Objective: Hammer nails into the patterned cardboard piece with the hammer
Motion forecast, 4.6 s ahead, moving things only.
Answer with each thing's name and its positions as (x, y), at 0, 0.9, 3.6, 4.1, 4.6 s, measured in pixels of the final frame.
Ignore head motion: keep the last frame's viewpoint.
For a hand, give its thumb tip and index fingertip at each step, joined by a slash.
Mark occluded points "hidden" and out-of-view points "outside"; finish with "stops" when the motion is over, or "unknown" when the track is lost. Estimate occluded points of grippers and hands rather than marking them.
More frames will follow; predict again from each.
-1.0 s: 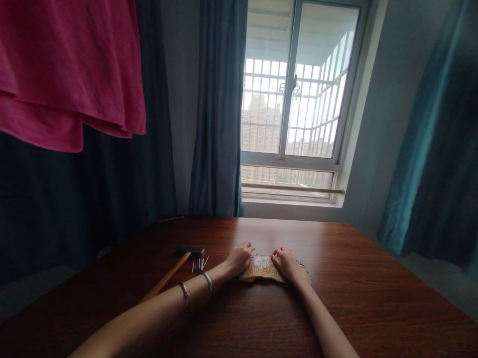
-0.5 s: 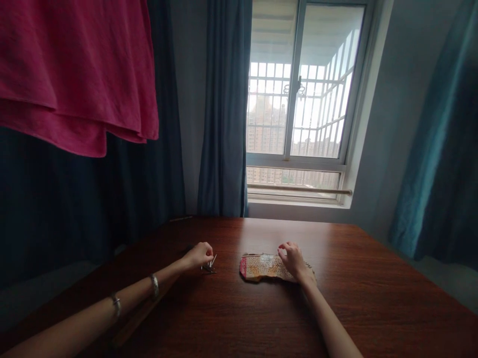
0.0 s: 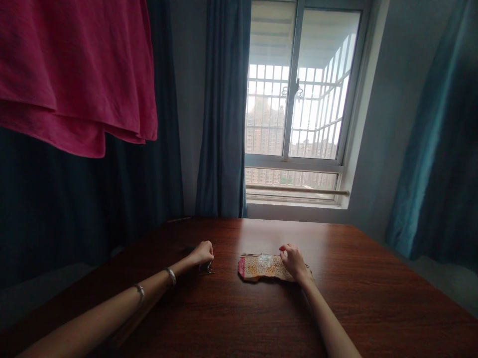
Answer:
wooden-handled hammer: (149, 306) (149, 306) (168, 283) (191, 251) (260, 257)
small metal nail: (211, 263) (255, 256) (261, 259) stops
left hand: (211, 258)/(213, 259) (258, 251)/(256, 253) (260, 259)/(262, 258) (260, 259)/(261, 259) (261, 259)/(261, 262)
right hand: (283, 252)/(280, 251) (281, 256)/(278, 253) (137, 312)/(153, 300) (202, 252)/(206, 245) (270, 256)/(268, 267)

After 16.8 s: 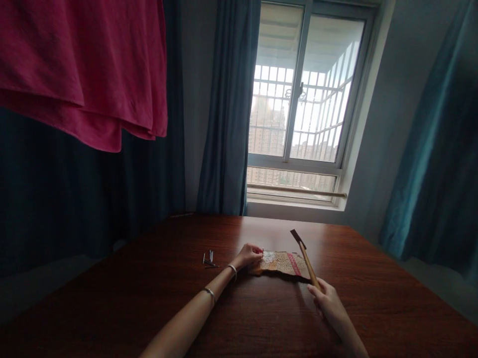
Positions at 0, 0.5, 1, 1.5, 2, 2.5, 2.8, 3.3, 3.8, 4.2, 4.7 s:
wooden-handled hammer: (310, 270) (337, 278) (340, 281) (337, 282) (336, 284) (339, 290) stops
small metal nail: hidden hidden hidden hidden (205, 258) (205, 258) (205, 258) (205, 258) (203, 259) (207, 250) (255, 245)
left hand: (263, 256)/(264, 255) (259, 260)/(258, 245) (257, 278)/(258, 246) (256, 272)/(255, 246) (255, 270)/(254, 246) (256, 270)/(255, 247) (256, 271)/(255, 247) (220, 246)/(214, 249) (209, 256)/(203, 254) (212, 251)/(205, 251) (257, 244)/(255, 246)
right hand: (307, 284)/(307, 282) (337, 292)/(336, 287) (340, 295)/(340, 292) (340, 296)/(340, 295) (341, 298)/(343, 299) (280, 264)/(280, 251) (275, 265)/(275, 252) (277, 265)/(276, 254) (277, 265)/(277, 254) (278, 264)/(276, 254) (278, 257)/(273, 252)

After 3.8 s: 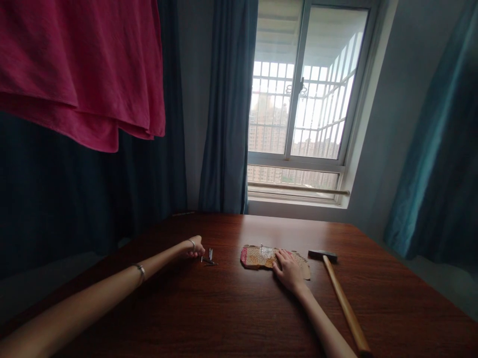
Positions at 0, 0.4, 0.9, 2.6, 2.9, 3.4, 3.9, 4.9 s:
small metal nail: (202, 257) (206, 248) (254, 243) (261, 248) stops
left hand: (209, 254)/(202, 252) (212, 249)/(204, 249) (256, 243)/(254, 244) unknown
right hand: (276, 264)/(275, 253) (277, 263)/(275, 252) (276, 255)/(271, 251) (265, 246)/(262, 244) (265, 247)/(261, 247) (265, 250)/(263, 251) (265, 250)/(262, 251) (341, 301)/(353, 295)

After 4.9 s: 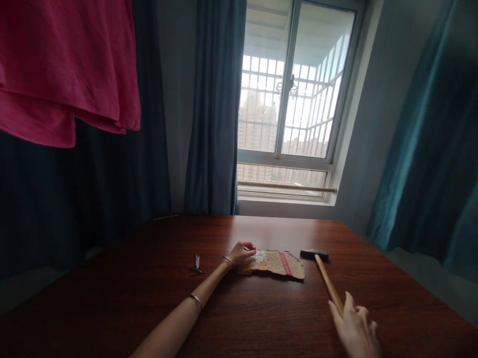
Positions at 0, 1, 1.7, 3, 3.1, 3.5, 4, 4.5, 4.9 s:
wooden-handled hammer: (331, 288) (291, 271) (280, 268) (274, 273) stops
right hand: (336, 302)/(346, 295) (301, 285)/(297, 273) (286, 280)/(286, 268) (282, 286)/(280, 273) (282, 286)/(281, 272) (283, 282)/(283, 270) (282, 285)/(281, 272) stops

